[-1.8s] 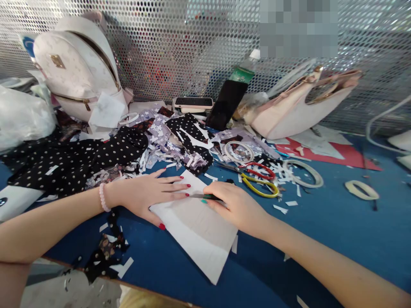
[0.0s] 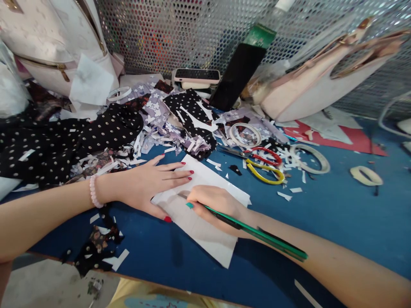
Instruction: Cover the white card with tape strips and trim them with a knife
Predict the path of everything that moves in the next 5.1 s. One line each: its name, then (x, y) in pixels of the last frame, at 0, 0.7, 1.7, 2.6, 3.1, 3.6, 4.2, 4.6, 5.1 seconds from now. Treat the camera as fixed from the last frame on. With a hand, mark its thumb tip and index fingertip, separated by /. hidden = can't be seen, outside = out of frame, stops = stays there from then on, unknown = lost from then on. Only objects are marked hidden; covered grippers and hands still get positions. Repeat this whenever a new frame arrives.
white card: (199, 214) (199, 214) (197, 212) (202, 206) (201, 206) (202, 218) (202, 223) stops
long green craft knife: (245, 228) (247, 233) (260, 251) (328, 292) outside outside (248, 197) (252, 202) (265, 206)
left hand: (169, 223)/(193, 182) (169, 222)/(191, 182) (169, 222)/(191, 183) (166, 219)/(191, 180) (165, 217)/(189, 179) (162, 224)/(194, 176) stops
right hand: (190, 200)/(194, 213) (190, 202)/(196, 215) (198, 212)/(204, 227) (239, 245)/(243, 263) (259, 259)/(266, 284) (287, 273)/(276, 284) (200, 199)/(204, 208) (197, 199)/(209, 209) (209, 200)/(222, 213)

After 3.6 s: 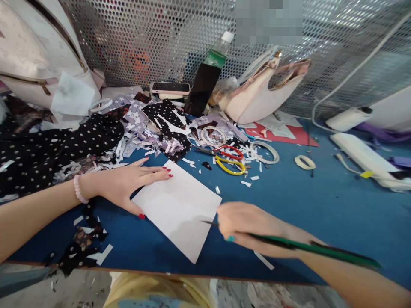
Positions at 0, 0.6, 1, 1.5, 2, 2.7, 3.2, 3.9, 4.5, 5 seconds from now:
white card: (179, 210) (178, 213) (177, 213) (179, 212) (176, 211) (177, 210) (176, 209) (179, 213) (186, 235) (188, 239)
long green craft knife: (294, 245) (208, 184) (213, 189) (221, 190) (249, 211) (286, 247) (303, 234) (263, 189) (264, 206) (263, 210)
left hand: (145, 220)/(171, 174) (143, 222)/(169, 173) (144, 220)/(171, 175) (144, 220)/(172, 178) (143, 218)/(171, 178) (142, 215)/(170, 178) (142, 213)/(171, 178) (143, 216)/(171, 179) (147, 203)/(167, 189) (148, 202)/(167, 193)
right hand: (230, 234)/(229, 248) (172, 191)/(178, 199) (172, 192)/(182, 200) (181, 192)/(192, 202) (201, 202)/(210, 215) (229, 223)/(235, 239) (248, 225)/(260, 246) (222, 178)/(226, 195) (216, 196)/(222, 214) (215, 200)/(220, 216)

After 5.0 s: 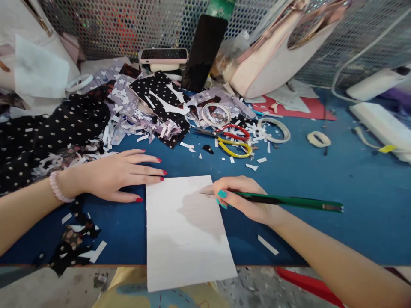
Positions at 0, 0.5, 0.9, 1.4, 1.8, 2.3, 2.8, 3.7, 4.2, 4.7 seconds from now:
long green craft knife: (273, 199) (236, 236) (231, 241) (230, 242) (229, 237) (242, 218) (241, 215) (233, 224) (234, 225) (236, 228)
left hand: (141, 194)/(163, 183) (146, 201)/(167, 192) (148, 202)/(167, 193) (146, 198)/(167, 193) (146, 198)/(171, 194) (149, 196)/(167, 196) (149, 196)/(168, 198) (150, 196)/(167, 194) stops
right hand: (216, 190)/(221, 205) (197, 208)/(188, 214) (186, 213)/(185, 221) (189, 213)/(182, 219) (188, 214)/(184, 221) (180, 207)/(177, 217) (180, 205)/(177, 215) (187, 208)/(183, 218) stops

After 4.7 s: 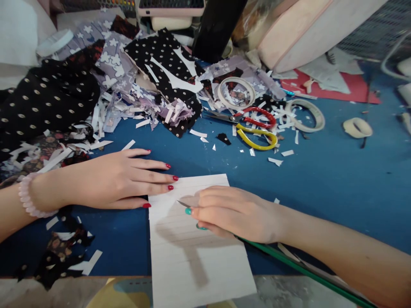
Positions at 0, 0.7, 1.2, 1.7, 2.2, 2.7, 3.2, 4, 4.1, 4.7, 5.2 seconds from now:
long green craft knife: (268, 251) (264, 260) (256, 267) (248, 274) (247, 276) (247, 276) (249, 278) (251, 277) (251, 277) (249, 275) (247, 271)
right hand: (202, 218)/(192, 226) (203, 221)/(191, 225) (202, 218)/(190, 215) (195, 227)/(188, 226) (195, 228)/(190, 227) (197, 229)/(190, 228) (197, 230)/(190, 230) (198, 231)/(191, 229) (197, 231)/(192, 231) (199, 230)/(190, 230) (200, 226)/(190, 226)

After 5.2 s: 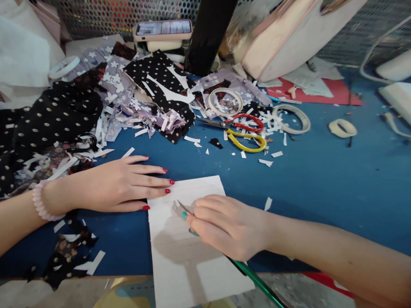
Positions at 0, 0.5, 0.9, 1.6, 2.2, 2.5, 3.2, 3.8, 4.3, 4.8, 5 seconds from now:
long green craft knife: (239, 264) (240, 266) (238, 267) (241, 263) (240, 264) (242, 265) (241, 265) (240, 266) (247, 270) (245, 269) (244, 268)
left hand: (148, 201)/(170, 198) (149, 202)/(169, 198) (149, 200)/(169, 197) (150, 200)/(169, 197) (152, 201)/(169, 196) (151, 202)/(168, 197) (149, 201)/(169, 196) (149, 203)/(167, 195) (155, 191)/(170, 185) (170, 213)/(187, 200) (167, 213)/(183, 202)
right hand: (196, 224)/(187, 226) (193, 227)/(189, 229) (196, 226)/(189, 229) (199, 224)/(190, 225) (197, 225)/(193, 228) (197, 226)/(194, 230) (197, 226)/(190, 227) (199, 225)/(192, 229) (201, 229)/(195, 229) (190, 233)/(199, 232) (192, 232)/(199, 232)

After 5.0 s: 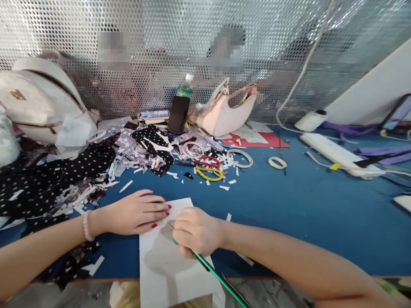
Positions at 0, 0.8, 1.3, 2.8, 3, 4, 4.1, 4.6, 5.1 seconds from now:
long green craft knife: (211, 269) (214, 273) (213, 269) (203, 266) (202, 266) (201, 265) (201, 265) (201, 265) (201, 268)
left hand: (156, 225)/(168, 218) (156, 229)/(166, 227) (156, 230)/(162, 230) (155, 217)/(160, 217) stops

